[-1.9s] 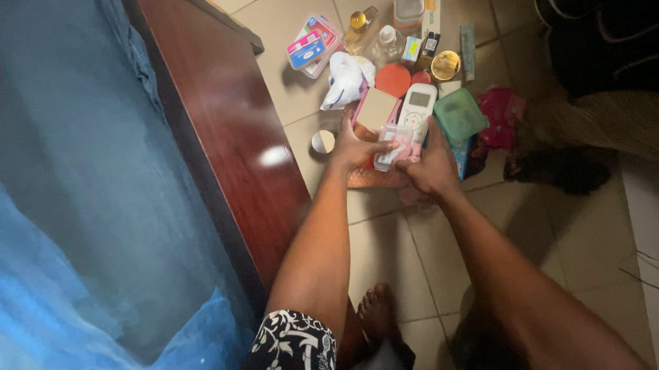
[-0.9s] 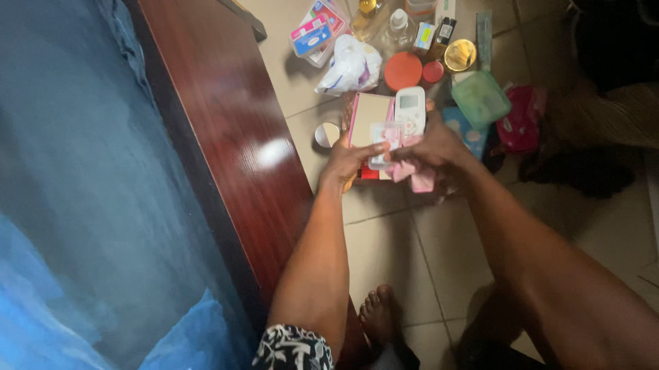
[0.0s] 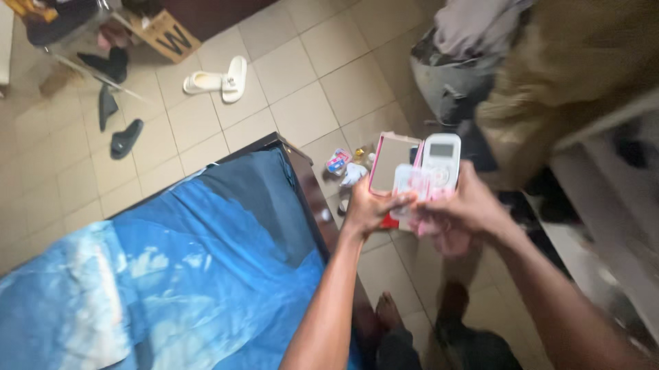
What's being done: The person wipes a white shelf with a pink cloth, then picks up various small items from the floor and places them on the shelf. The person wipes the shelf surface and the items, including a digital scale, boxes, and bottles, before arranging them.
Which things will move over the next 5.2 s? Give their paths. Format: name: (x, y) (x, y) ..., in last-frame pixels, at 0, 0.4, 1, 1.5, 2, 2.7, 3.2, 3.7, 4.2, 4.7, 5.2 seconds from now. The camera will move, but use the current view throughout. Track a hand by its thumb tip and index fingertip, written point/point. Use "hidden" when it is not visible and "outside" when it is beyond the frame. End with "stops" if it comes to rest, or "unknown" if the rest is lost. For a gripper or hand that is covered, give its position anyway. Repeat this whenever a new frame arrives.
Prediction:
pink cloth: (445, 231) (531, 230) hidden outside outside outside outside hidden hidden hidden hidden
white remote control: (440, 166) (542, 105) hidden hidden outside outside hidden hidden hidden hidden hidden
small clear plastic case: (414, 190) (460, 149) hidden outside outside outside outside outside stops
small pink-framed mirror: (394, 164) (434, 107) hidden outside outside outside outside stops
long red carton: (388, 221) (424, 207) hidden outside outside outside stops
left hand: (410, 199)/(400, 179) (487, 165)/(459, 122) unknown
right hand: (423, 203)/(444, 168) (488, 181)/(504, 106) unknown

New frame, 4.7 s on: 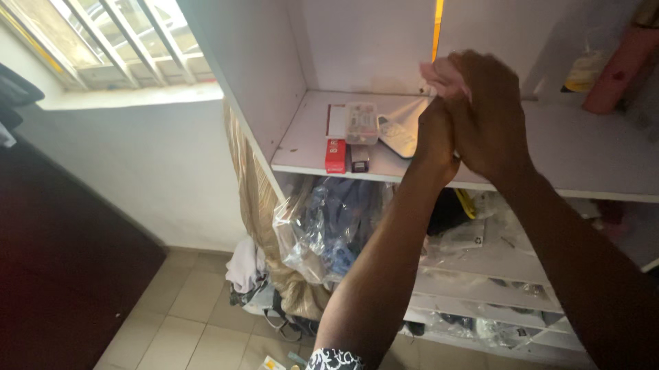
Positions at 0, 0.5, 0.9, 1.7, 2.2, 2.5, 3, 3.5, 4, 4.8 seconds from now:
pink cloth: (443, 78) (539, 93) (498, 146) (519, 167) (552, 143) (560, 80) (540, 158) (532, 161) (533, 157) (446, 112)
white remote control: (472, 112) (499, 97) (500, 65) (536, 104) (579, 78) (574, 67) (529, 86) (530, 93) (540, 87) (553, 85)
white remote with dark back: (397, 137) (397, 137) (397, 137) (397, 137) (397, 137) (397, 137) (397, 137) (397, 137) (397, 137) (389, 124)
left hand: (448, 98)/(466, 99) (464, 76)/(483, 79) (465, 69)/(472, 75) (483, 66)/(477, 78) (515, 69)/(494, 75) (521, 88)/(494, 93) (483, 81)/(464, 89) (484, 91)/(466, 102) (482, 96)/(469, 97) (443, 133)/(415, 116)
right hand: (450, 93)/(448, 63) (571, 45)/(560, 32) (519, 102)/(509, 91) (566, 112)/(537, 113) (615, 58)/(594, 55) (538, 90)/(528, 88) (542, 126)/(537, 111) (524, 132)/(520, 118) (528, 124)/(524, 112) (444, 97)/(445, 96)

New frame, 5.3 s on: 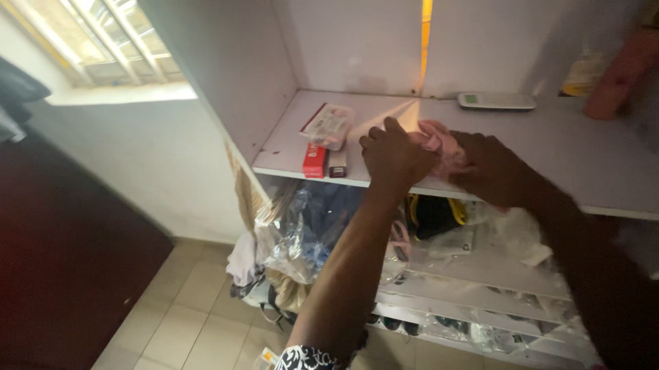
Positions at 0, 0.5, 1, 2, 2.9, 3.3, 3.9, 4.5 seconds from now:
pink cloth: (440, 146) (451, 107) (447, 105) (506, 136) (530, 104) (499, 113) (518, 158) (530, 139)
white remote with dark back: hidden hidden hidden (487, 111) (498, 144) (487, 128) (472, 104) (518, 96)
left hand: (432, 146)/(390, 132) (465, 132)/(462, 114) (443, 131)/(451, 122) (479, 108)/(479, 108) (495, 112)/(509, 116) (471, 98)/(501, 101) (460, 85)/(483, 83) (512, 111)/(475, 85)
right hand: (444, 181)/(450, 141) (448, 111)/(462, 82) (442, 123)/(452, 94) (469, 168)/(511, 112) (532, 99)/(536, 72) (493, 124)/(494, 93) (512, 150)/(521, 125) (564, 110)/(561, 109)

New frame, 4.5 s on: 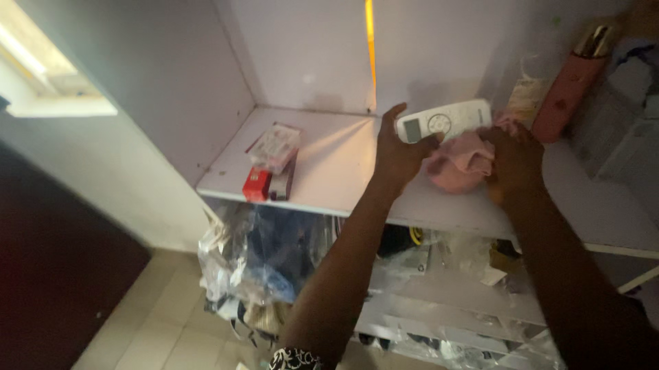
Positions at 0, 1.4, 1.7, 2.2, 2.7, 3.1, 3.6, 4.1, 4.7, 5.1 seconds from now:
pink cloth: (460, 162) (467, 157) (469, 158) (356, 141) (312, 148) (356, 131) (377, 122) (407, 131) (388, 137) (403, 160)
white remote with dark back: (443, 121) (445, 112) (444, 107) (420, 109) stops
small clear plastic case: (275, 147) (275, 147) (275, 147) (275, 147) (291, 123) (355, 100) (370, 114) (385, 126) (360, 129) (382, 159)
left hand: (436, 136)/(403, 109) (441, 125)/(418, 117) (442, 123)/(412, 110) (339, 108)/(320, 92) (292, 128)/(270, 109) (340, 95)/(342, 90) (363, 108)/(366, 101) (370, 122)/(363, 113) (361, 124)/(351, 126) (373, 124)/(380, 133)
right hand: (490, 134)/(488, 133) (471, 126)/(491, 123) (471, 124)/(491, 120) (353, 110)/(361, 95) (318, 114)/(323, 109) (356, 122)/(352, 120) (370, 111)/(376, 93) (413, 105)/(410, 96) (378, 130)/(387, 105) (403, 159)/(405, 143)

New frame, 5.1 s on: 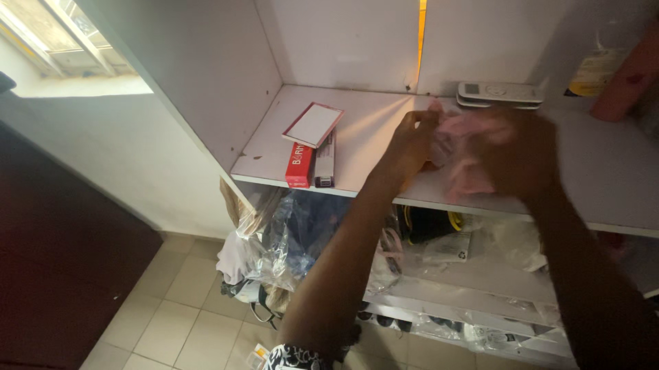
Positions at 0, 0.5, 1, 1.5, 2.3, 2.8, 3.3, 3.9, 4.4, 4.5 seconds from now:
pink cloth: (468, 149) (472, 169) (487, 138) (433, 120) (394, 98) (430, 94) (379, 122) (426, 136) (427, 137) (420, 133)
small clear plastic case: (441, 147) (432, 157) (422, 171) stops
small pink-framed mirror: (313, 124) (313, 124) (331, 119) (330, 72) (384, 92) (387, 95) (363, 103) (375, 150) (380, 155) (380, 155)
left hand: (435, 109)/(435, 119) (433, 135)/(422, 147) (352, 126)/(316, 116) (356, 88)/(321, 71) (375, 78)/(404, 74) (387, 90)/(386, 83) (368, 106)/(366, 92) (366, 128)/(358, 119) (330, 119)/(313, 111) (334, 134)/(307, 125)
right hand: (468, 148)/(470, 131) (467, 150)/(480, 143) (503, 113)/(512, 100) (452, 89)/(449, 73) (400, 113)/(414, 93) (419, 99)/(425, 74) (379, 134)/(382, 112) (435, 122)/(437, 115) (442, 124)/(436, 111) (436, 123)/(432, 104)

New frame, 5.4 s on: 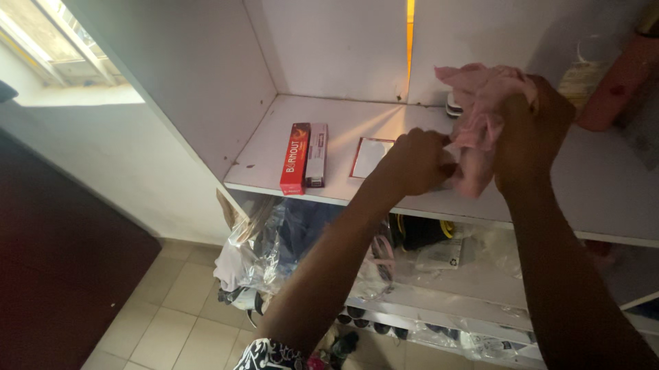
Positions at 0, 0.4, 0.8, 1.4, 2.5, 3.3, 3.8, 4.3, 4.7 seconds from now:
pink cloth: (479, 118) (463, 115) (417, 124) (373, 96) (424, 127) (505, 66) (498, 155) (576, 174) (573, 171)
long red carton: (295, 158) (301, 157) (291, 154) (395, 46) (406, 68) (471, 135) (484, 66) (554, 108) (542, 119)
left hand: (452, 172)/(443, 153) (319, 144)/(294, 124) (292, 154)/(282, 152) (373, 85)/(381, 87) (389, 67)/(412, 54) (467, 95)/(469, 65) (489, 76)/(458, 44) (501, 125)/(510, 79) (487, 142)/(487, 117)
right hand: (506, 89)/(500, 100) (496, 91)/(485, 93) (441, 109)/(425, 103) (382, 107)/(388, 60) (416, 150)/(424, 108) (494, 59)/(502, 18) (477, 154)/(502, 96) (562, 141)/(576, 117) (575, 141)/(588, 123)

